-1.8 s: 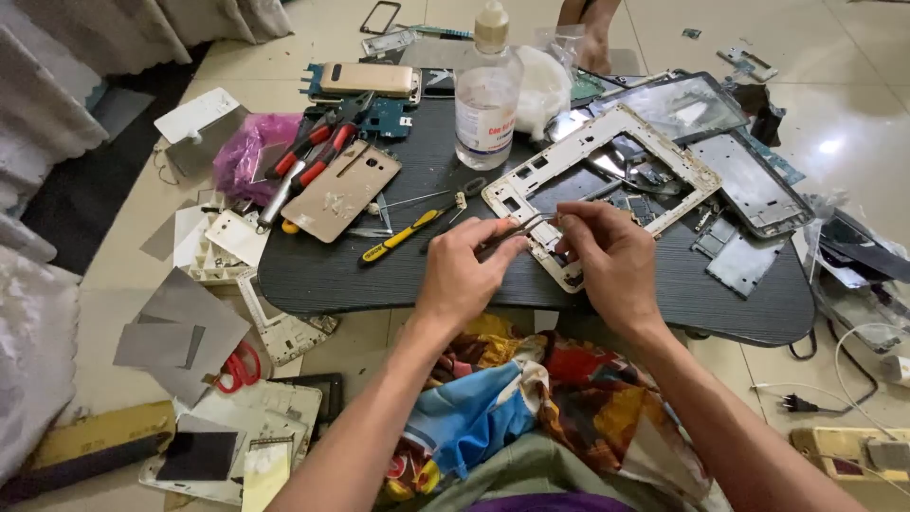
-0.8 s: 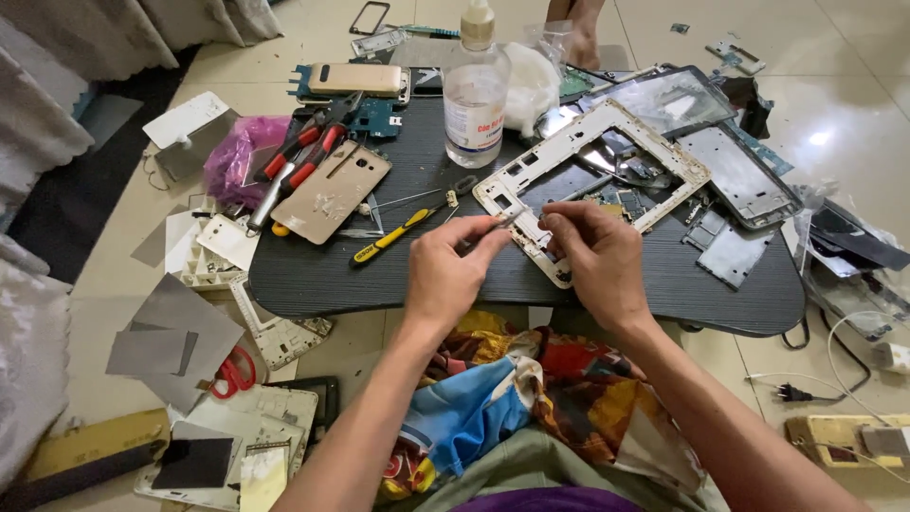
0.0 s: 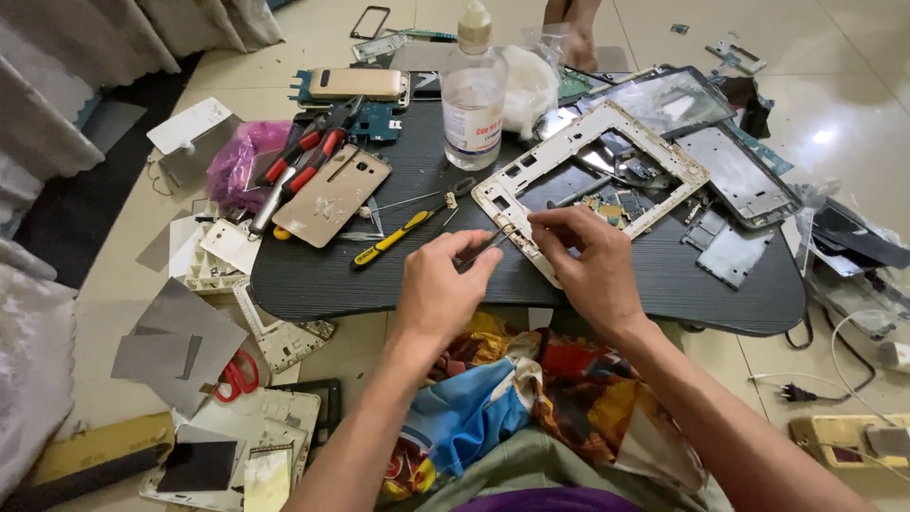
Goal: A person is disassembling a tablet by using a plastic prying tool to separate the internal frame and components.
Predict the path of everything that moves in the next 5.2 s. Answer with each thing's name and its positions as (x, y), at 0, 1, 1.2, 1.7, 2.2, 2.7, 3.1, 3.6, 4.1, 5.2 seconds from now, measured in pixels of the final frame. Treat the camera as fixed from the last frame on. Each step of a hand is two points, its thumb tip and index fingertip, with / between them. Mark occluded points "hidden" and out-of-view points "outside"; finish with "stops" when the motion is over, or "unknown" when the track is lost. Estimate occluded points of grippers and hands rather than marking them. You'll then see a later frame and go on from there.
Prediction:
metal tweezers: (485, 246) (495, 242) (494, 238) (459, 204) (484, 217) (493, 221) (494, 224) (494, 226) (496, 228) (500, 234)
clear plastic alcohol bottle: (473, 102) (473, 102) (473, 102) (464, 92) (580, 177) (598, 214) (598, 216) (597, 217) (600, 215) (796, 210)
left hand: (496, 251)/(490, 241) (502, 248)/(504, 245) (495, 243)/(498, 246) (456, 215)/(463, 223) (473, 226)/(479, 238) (485, 232)/(487, 245) (487, 234)/(488, 246) (486, 236)/(485, 241) (489, 237)/(487, 242) (490, 242)/(488, 244)
right hand: (537, 230)/(530, 217) (528, 233)/(547, 226) (521, 233)/(539, 220) (442, 132)/(496, 80) (589, 219)/(608, 137) (629, 245)/(625, 176) (632, 245)/(624, 180) (644, 239)/(622, 185) (620, 238)/(632, 181) (772, 233)/(868, 239)

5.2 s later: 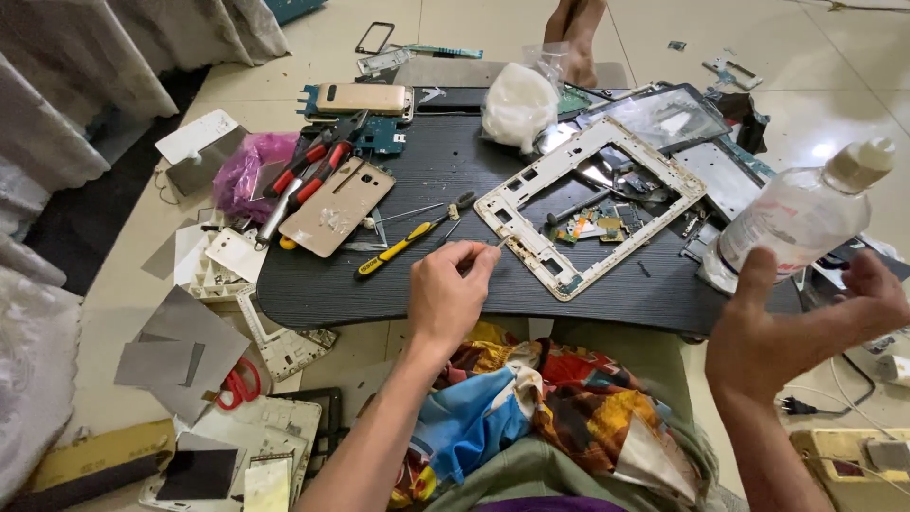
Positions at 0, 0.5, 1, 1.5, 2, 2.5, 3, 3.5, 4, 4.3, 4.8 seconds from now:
left hand: (491, 253)/(488, 255) (503, 259)/(500, 263) (489, 268)/(487, 275) (495, 257)/(488, 268) (499, 262)/(494, 270) (497, 260)/(499, 262) stops
right hand: (766, 247)/(860, 254) (530, 265)/(548, 237) stops

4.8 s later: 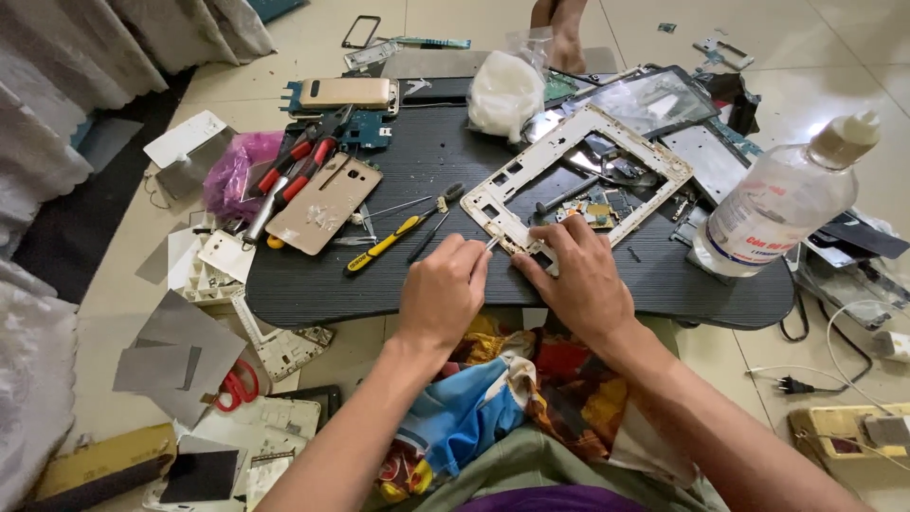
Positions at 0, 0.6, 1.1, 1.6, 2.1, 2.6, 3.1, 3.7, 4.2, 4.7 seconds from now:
left hand: (486, 252)/(487, 258) (485, 253)/(482, 261) (481, 256)/(479, 265) (484, 256)/(481, 264) (480, 247)/(472, 255) (482, 245)/(485, 239) (481, 252)/(486, 251) (489, 260)/(495, 251) (482, 250)/(488, 248) (480, 253)/(485, 246)

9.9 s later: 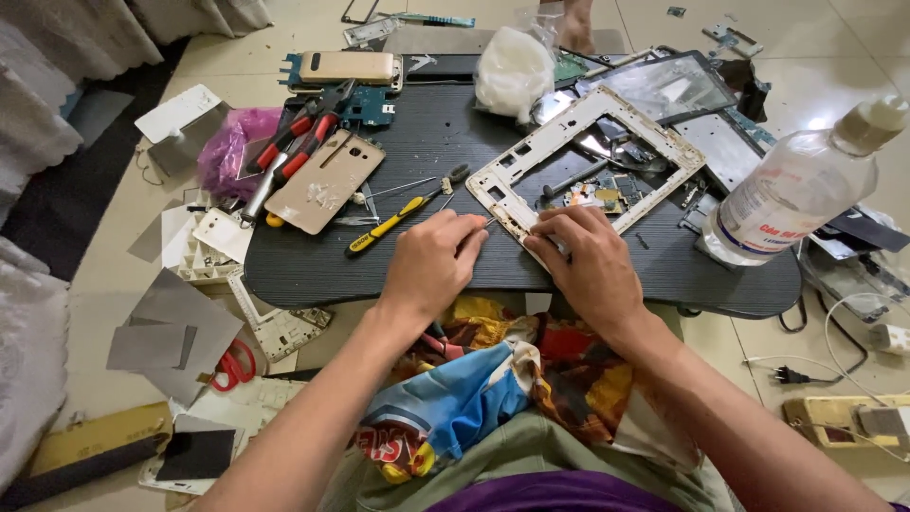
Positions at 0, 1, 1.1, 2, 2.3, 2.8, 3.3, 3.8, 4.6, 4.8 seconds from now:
left hand: (483, 233)/(485, 235) (485, 238)/(481, 244) (487, 242)/(485, 250) (486, 241)/(486, 244) (486, 240)/(487, 244) (488, 242)/(489, 241) (487, 242)/(490, 241) (489, 245)/(488, 249) stops

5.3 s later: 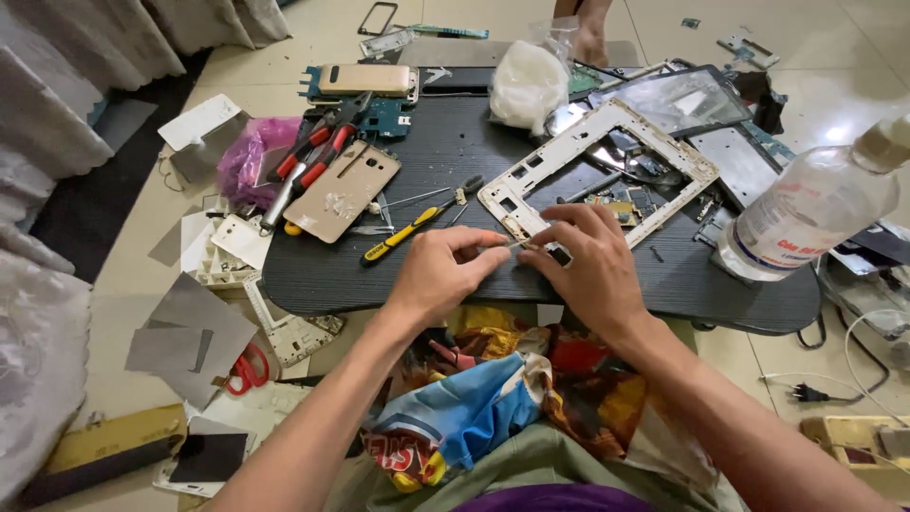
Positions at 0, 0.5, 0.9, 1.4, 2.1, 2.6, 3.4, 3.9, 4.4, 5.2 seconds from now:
left hand: (503, 260)/(506, 248) (510, 260)/(512, 248) (498, 249)/(500, 242) (499, 245)/(494, 255) (504, 251)/(499, 256) (504, 250)/(502, 254) (502, 246)/(503, 247) (503, 244)/(503, 249) (501, 249)/(504, 248) (499, 235)/(498, 242)
right hand: (525, 250)/(534, 243) (522, 246)/(539, 241) (528, 250)/(551, 222) (531, 252)/(547, 229) stops

